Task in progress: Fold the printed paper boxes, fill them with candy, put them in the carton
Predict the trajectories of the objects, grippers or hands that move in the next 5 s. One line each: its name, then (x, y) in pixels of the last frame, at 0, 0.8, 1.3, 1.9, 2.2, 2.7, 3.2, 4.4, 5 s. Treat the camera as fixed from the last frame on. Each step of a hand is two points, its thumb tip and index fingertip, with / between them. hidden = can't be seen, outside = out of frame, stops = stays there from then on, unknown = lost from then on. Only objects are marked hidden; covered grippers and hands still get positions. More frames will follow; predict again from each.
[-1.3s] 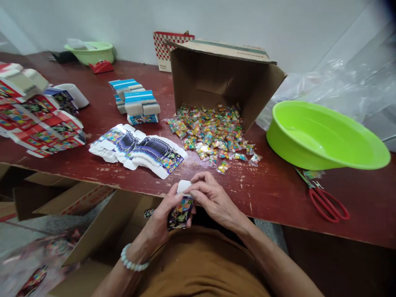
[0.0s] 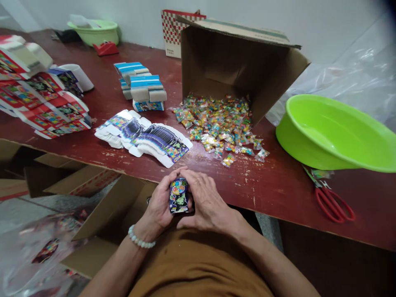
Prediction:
purple printed paper box: (176, 151) (176, 151) (174, 152) (189, 181) (183, 177) (188, 175) (183, 190) (177, 190) (165, 220)
left hand: (180, 175)/(188, 167) (145, 178)/(143, 166) (165, 160)/(159, 149) (198, 192)/(203, 187) (197, 182)/(196, 183) (189, 174)/(175, 156) (185, 174)/(179, 168) (175, 167)/(186, 167) (169, 226)/(169, 215)
right hand: (181, 220)/(179, 175) (178, 148)/(189, 143) (184, 144)/(189, 144) (192, 157)/(191, 155) (191, 176)/(186, 161) (193, 166)/(196, 154) (184, 170)/(184, 165) (181, 177)/(180, 182) (227, 160)/(230, 161)

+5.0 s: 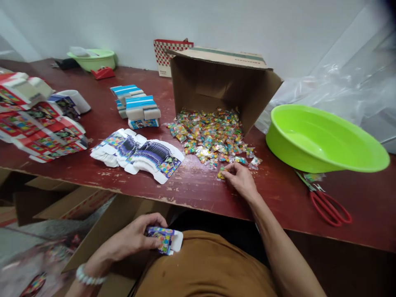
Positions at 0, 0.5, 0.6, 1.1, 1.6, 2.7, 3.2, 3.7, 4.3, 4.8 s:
purple printed paper box: (162, 240) (174, 217) (174, 217) (173, 220) (174, 219) (162, 223) (135, 227) hidden hidden hidden
purple printed paper box: (169, 166) (169, 166) (169, 166) (169, 166) (169, 166) (169, 166) (169, 166) (169, 166) (174, 190) (171, 200)
small wrapped candy: (222, 174) (179, 198) hidden hidden hidden hidden hidden hidden hidden hidden
left hand: (166, 246)/(166, 234) (182, 216)/(183, 200) (181, 211)/(182, 199) (175, 195)/(182, 199) (170, 190)/(184, 205) (162, 198)/(169, 192) (133, 208)/(136, 203) (139, 196)/(138, 185) (158, 191)/(168, 181) (188, 202)/(185, 205)
right hand: (222, 171)/(225, 172) (181, 194)/(182, 194) (181, 198)/(181, 203) (180, 204)/(179, 205) (172, 203)/(173, 200) (169, 239)/(156, 201) (163, 185)/(167, 161) (173, 161)/(182, 157) (187, 171)/(190, 173) (176, 192)/(175, 180)

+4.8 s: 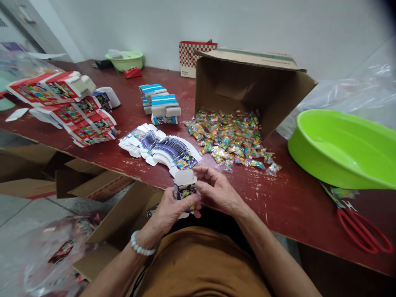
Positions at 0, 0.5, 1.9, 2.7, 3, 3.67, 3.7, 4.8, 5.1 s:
purple printed paper box: (186, 192) (191, 189) (181, 192) (185, 203) (188, 221) (191, 205) (191, 205) (189, 207) (188, 207)
left hand: (203, 196)/(199, 199) (191, 188)/(179, 170) (181, 172)/(191, 170) (188, 180)/(191, 175) (190, 206)/(189, 205) (198, 204)/(199, 193) (200, 205)/(201, 194) (186, 178)/(202, 184) (185, 180)/(202, 184)
right hand: (193, 184)/(192, 174) (198, 176)/(199, 167) (186, 176)/(188, 179) (193, 181)/(187, 183) (221, 169)/(222, 161) (205, 190)/(197, 183) (204, 191)/(196, 184) (194, 193)/(196, 196) (190, 190)/(195, 194)

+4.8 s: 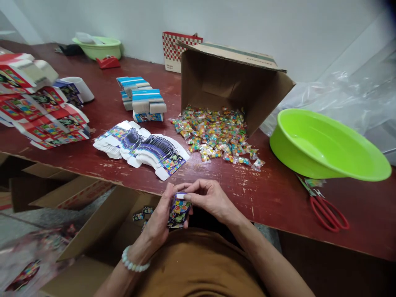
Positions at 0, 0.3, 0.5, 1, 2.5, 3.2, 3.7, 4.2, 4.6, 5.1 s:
purple printed paper box: (178, 211) (177, 212) (175, 214) (141, 208) hidden hidden hidden hidden hidden hidden
purple printed paper box: (173, 163) (173, 163) (173, 163) (173, 163) (177, 193) (185, 200) (178, 205) (179, 201) (182, 206) (151, 251)
left hand: (174, 182)/(191, 185) (173, 183)/(191, 186) (174, 185)/(190, 187) (139, 202)/(139, 191) (196, 192)/(192, 190) (185, 188)/(182, 185) (178, 182)/(189, 197) (176, 180)/(190, 190) (182, 193)/(184, 189) (153, 258)/(158, 245)
right hand: (182, 197)/(185, 200) (178, 194)/(184, 198) (180, 196)/(183, 202) (181, 168)/(183, 160) (188, 182)/(184, 180) (189, 181)/(192, 180) (184, 186)/(183, 189) (184, 183)/(184, 186) (197, 167)/(194, 163) (211, 168)/(205, 161)

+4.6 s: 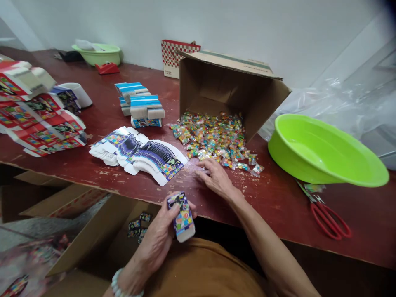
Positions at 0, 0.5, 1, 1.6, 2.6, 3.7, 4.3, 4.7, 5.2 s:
purple printed paper box: (181, 216) (148, 266) (168, 216) (175, 219) (173, 222) (160, 224) hidden hidden hidden
purple printed paper box: (172, 167) (172, 167) (172, 167) (172, 167) (172, 167) (172, 167) (172, 167) (168, 176) (177, 208)
small wrapped candy: hidden (207, 169) (204, 176) (184, 203) hidden hidden hidden hidden hidden
left hand: (181, 203)/(183, 198) (150, 274)/(155, 258) (176, 216)/(175, 205) (183, 209)/(186, 202) (168, 190)/(183, 190) (162, 203)/(171, 193) (162, 179)/(155, 182) (160, 186)/(156, 196) (164, 215)/(183, 201)
right hand: (196, 174)/(194, 170) (210, 175)/(205, 168) (204, 184)/(203, 180) (189, 196)/(184, 183) (178, 203)/(176, 206) (169, 204)/(169, 207) (175, 167)/(184, 160) (176, 170)/(181, 162) (182, 184)/(181, 180)

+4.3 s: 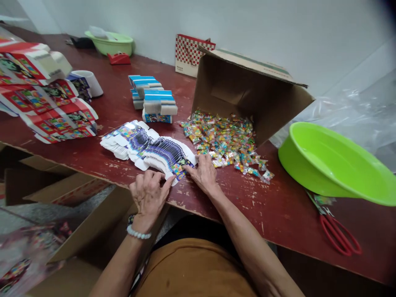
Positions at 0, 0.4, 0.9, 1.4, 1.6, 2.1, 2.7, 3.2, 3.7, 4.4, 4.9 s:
purple printed paper box: (181, 169) (179, 174) (195, 209) (193, 218) (192, 210) (197, 209) (197, 218) (193, 214) (191, 216) (166, 250) (187, 223)
left hand: (172, 176)/(164, 178) (173, 184)/(168, 194) (186, 216)/(198, 202) (209, 219)/(202, 216) (207, 207)/(200, 206) (198, 202)/(190, 186) (199, 201)/(191, 187) (190, 189)/(200, 190) (191, 190)/(196, 186) (167, 254)/(164, 243) (195, 230)/(196, 208)
right hand: (185, 165)/(195, 159) (187, 168)/(192, 160) (199, 185)/(196, 180) (195, 212)/(191, 182) (196, 198)/(196, 197) (200, 192)/(200, 187) (203, 193)/(203, 194) (198, 195)/(196, 195) (198, 198)/(195, 203) (217, 171)/(210, 168) (203, 190)/(198, 187)

